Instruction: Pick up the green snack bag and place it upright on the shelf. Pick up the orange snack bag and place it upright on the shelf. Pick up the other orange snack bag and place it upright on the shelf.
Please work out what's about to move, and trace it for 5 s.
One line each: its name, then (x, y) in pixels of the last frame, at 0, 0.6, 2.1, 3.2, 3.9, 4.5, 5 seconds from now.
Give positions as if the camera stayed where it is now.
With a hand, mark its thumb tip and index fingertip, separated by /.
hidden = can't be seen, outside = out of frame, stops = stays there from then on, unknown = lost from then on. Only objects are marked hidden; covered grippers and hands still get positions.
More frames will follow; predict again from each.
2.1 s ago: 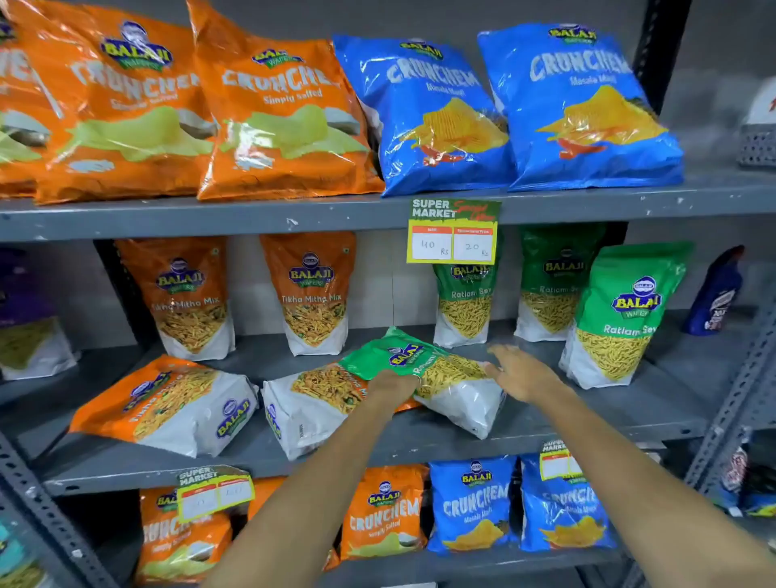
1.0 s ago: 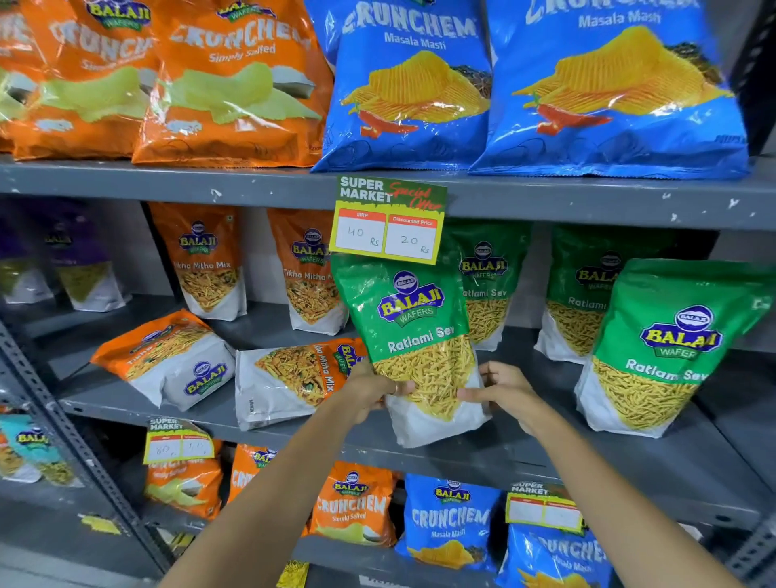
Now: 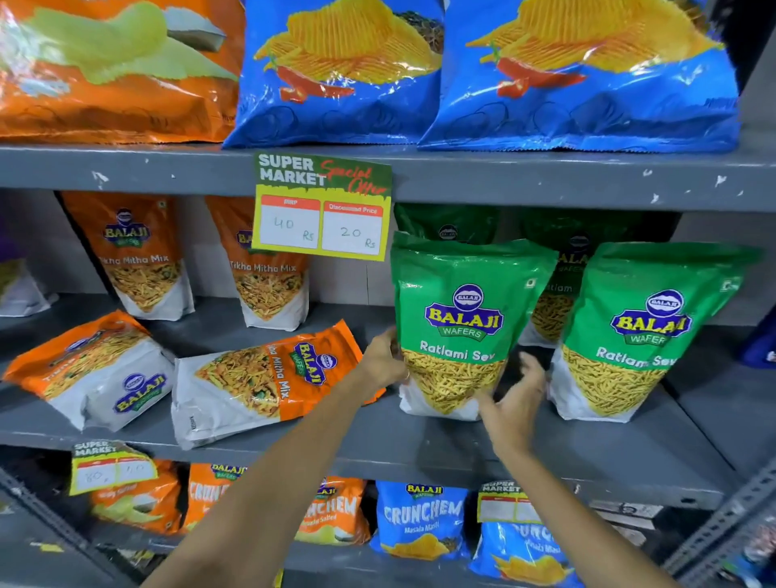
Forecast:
orange Tikha Mitha Mix snack bag: (267, 382) (290, 380) (242, 316) (221, 311) stops
orange Tikha Mitha Mix snack bag: (95, 372) (95, 372) (95, 372) (95, 372) (95, 369) (44, 340) (28, 317)
left hand: (400, 376)/(401, 334) (247, 341)/(254, 344) (216, 365)/(215, 347) (43, 376)/(51, 381) (97, 367)/(98, 381) (54, 365)/(54, 360) (32, 355)/(28, 331)
right hand: (478, 388)/(510, 363) (301, 403)/(307, 417) (253, 363)/(264, 348) (150, 349)/(153, 338) (128, 347)/(167, 353) (96, 363)/(125, 368) (76, 368)/(98, 360)

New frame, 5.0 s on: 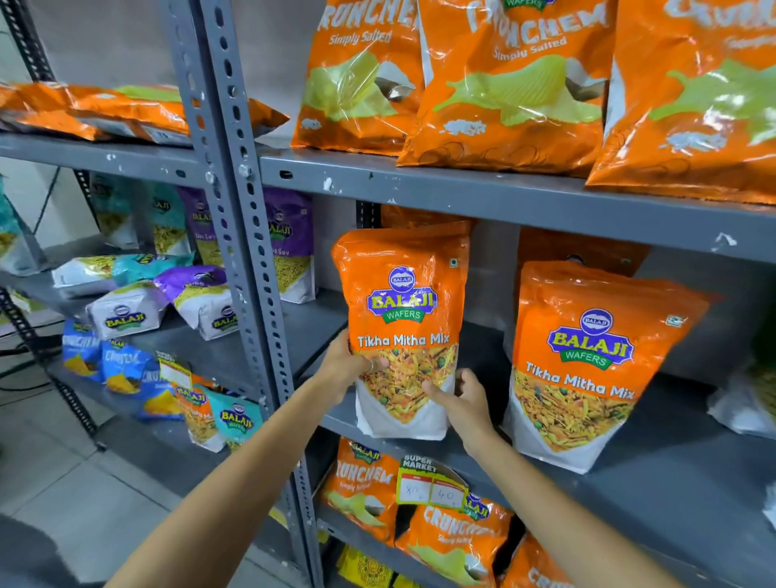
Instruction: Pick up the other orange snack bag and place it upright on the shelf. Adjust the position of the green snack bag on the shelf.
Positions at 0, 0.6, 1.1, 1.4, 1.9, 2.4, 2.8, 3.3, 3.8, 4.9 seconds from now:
orange Tikha Mitha Mix snack bag: (584, 364) (584, 364) (584, 364) (584, 364) (584, 364) (584, 365) (568, 358) (565, 370) stops
orange Tikha Mitha Mix snack bag: (404, 330) (392, 315) (390, 312) stops
left hand: (386, 362)/(373, 336) (367, 368)/(368, 343) (372, 376)/(366, 348) (366, 366)/(350, 353) (460, 412)/(473, 405) (519, 420)/(521, 409) (505, 413)/(505, 403) (565, 420)/(550, 405) (697, 481)/(682, 459) outside
right hand: (421, 384)/(438, 380) (408, 388)/(420, 370) (406, 384)/(417, 365) (433, 394)/(441, 377) (558, 427)/(585, 424) (560, 430)/(600, 427) (546, 438)/(588, 425) (682, 473)/(699, 473) outside outside

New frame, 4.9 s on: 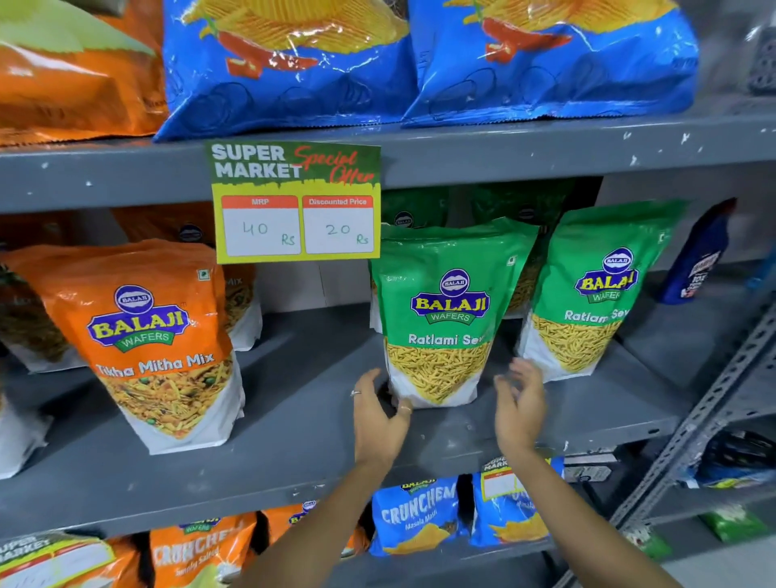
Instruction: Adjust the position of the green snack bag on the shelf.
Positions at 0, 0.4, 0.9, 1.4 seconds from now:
left hand: (403, 397)/(388, 375) (481, 406)/(480, 382) (529, 402)/(511, 344) (532, 407)/(517, 347)
right hand: (497, 379)/(510, 364) (545, 362)/(600, 352) (543, 363)/(605, 331) (549, 373)/(606, 338)

